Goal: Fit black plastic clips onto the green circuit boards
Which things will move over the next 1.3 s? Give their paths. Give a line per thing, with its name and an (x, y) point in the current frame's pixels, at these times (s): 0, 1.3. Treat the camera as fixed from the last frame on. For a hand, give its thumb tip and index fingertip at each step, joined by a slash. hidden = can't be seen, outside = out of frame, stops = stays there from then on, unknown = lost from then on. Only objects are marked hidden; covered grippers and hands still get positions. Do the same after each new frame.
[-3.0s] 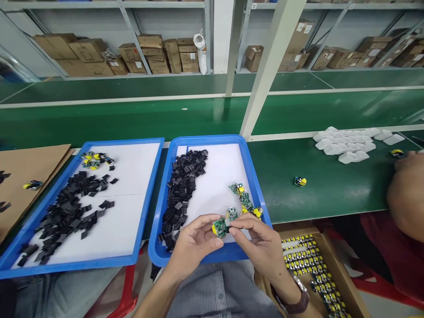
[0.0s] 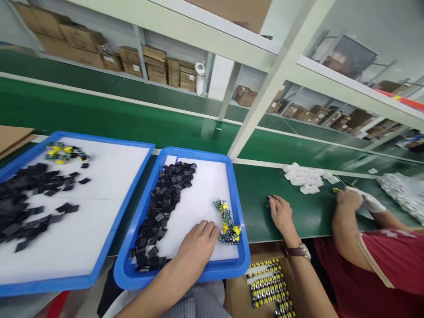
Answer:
green circuit board with yellow component: (271, 200) (263, 211)
left hand: (205, 241)/(218, 231) (200, 259)/(208, 246)
right hand: (270, 200)/(266, 198) (188, 181)/(186, 185)

